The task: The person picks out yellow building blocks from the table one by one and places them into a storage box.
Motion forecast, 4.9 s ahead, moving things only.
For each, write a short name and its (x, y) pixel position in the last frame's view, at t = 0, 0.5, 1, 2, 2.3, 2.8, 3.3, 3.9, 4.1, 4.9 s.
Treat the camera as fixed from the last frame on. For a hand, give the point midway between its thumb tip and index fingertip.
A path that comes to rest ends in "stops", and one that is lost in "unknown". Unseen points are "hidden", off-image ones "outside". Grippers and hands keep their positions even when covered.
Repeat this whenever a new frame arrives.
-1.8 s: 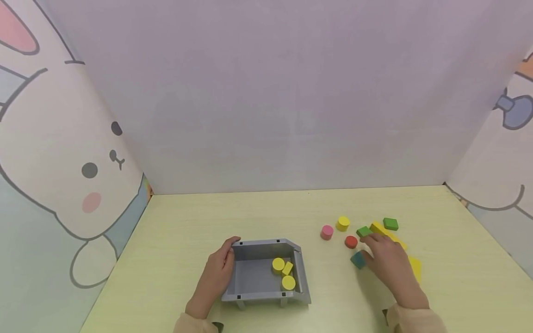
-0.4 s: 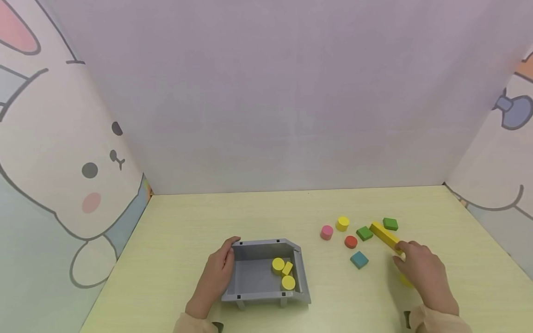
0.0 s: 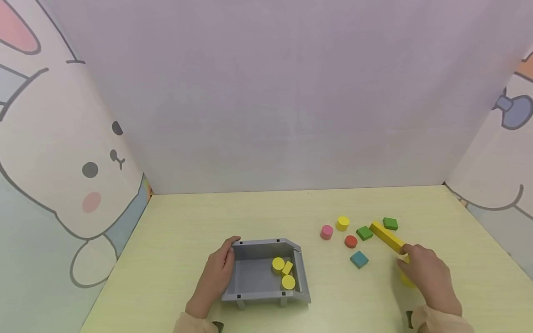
yellow rectangular block: (410, 272) (410, 272) (410, 272) (404, 269) (397, 266) (387, 263) (374, 260) (359, 260) (353, 261) (331, 261)
right hand: (402, 257) (404, 258) (405, 259) (400, 255) (394, 254) (383, 251) (371, 250) (355, 252) (351, 252) (328, 254)

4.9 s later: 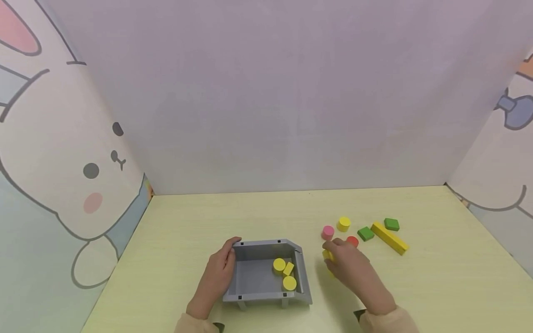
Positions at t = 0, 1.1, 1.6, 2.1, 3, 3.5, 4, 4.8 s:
yellow rectangular block: (332, 262) (306, 259) (297, 258) (289, 257) (273, 264) (267, 271) (264, 274) (264, 276)
right hand: (329, 255) (306, 254) (297, 254) (289, 252) (273, 261) (266, 268) (265, 270) (264, 271)

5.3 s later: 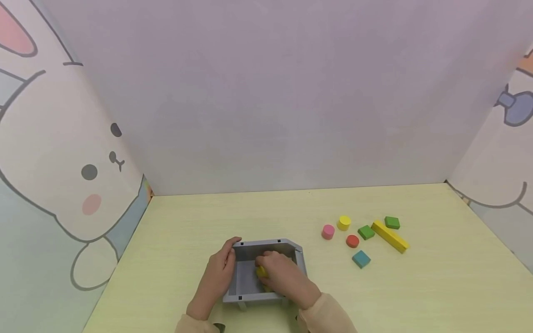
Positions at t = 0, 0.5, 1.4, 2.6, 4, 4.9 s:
right hand: (265, 271) (265, 268) (277, 260) (307, 247) (329, 236) (338, 226)

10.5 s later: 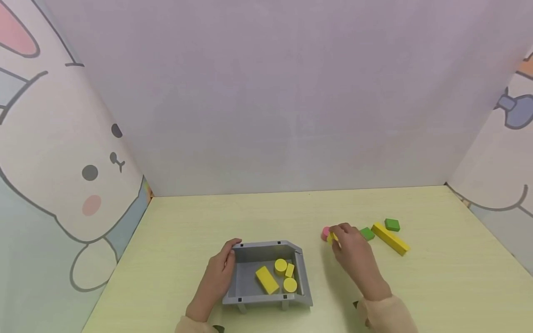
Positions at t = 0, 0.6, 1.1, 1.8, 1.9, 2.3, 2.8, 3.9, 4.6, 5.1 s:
yellow cylinder block: (332, 238) (322, 242) (313, 246) (296, 256) (293, 259) (283, 267) (278, 274) (277, 276) stops
right hand: (336, 236) (326, 238) (317, 244) (300, 256) (298, 258) (288, 266) (283, 272) (280, 275) stops

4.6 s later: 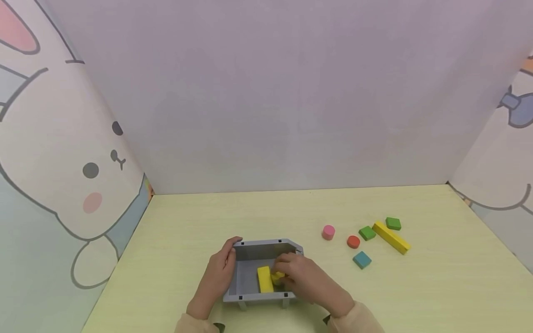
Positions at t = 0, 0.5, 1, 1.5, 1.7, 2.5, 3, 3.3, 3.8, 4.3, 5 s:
right hand: (282, 276) (284, 277) (285, 273) (293, 265) (297, 262) (328, 245) (347, 240) (356, 238) (374, 234) (386, 236) (395, 238)

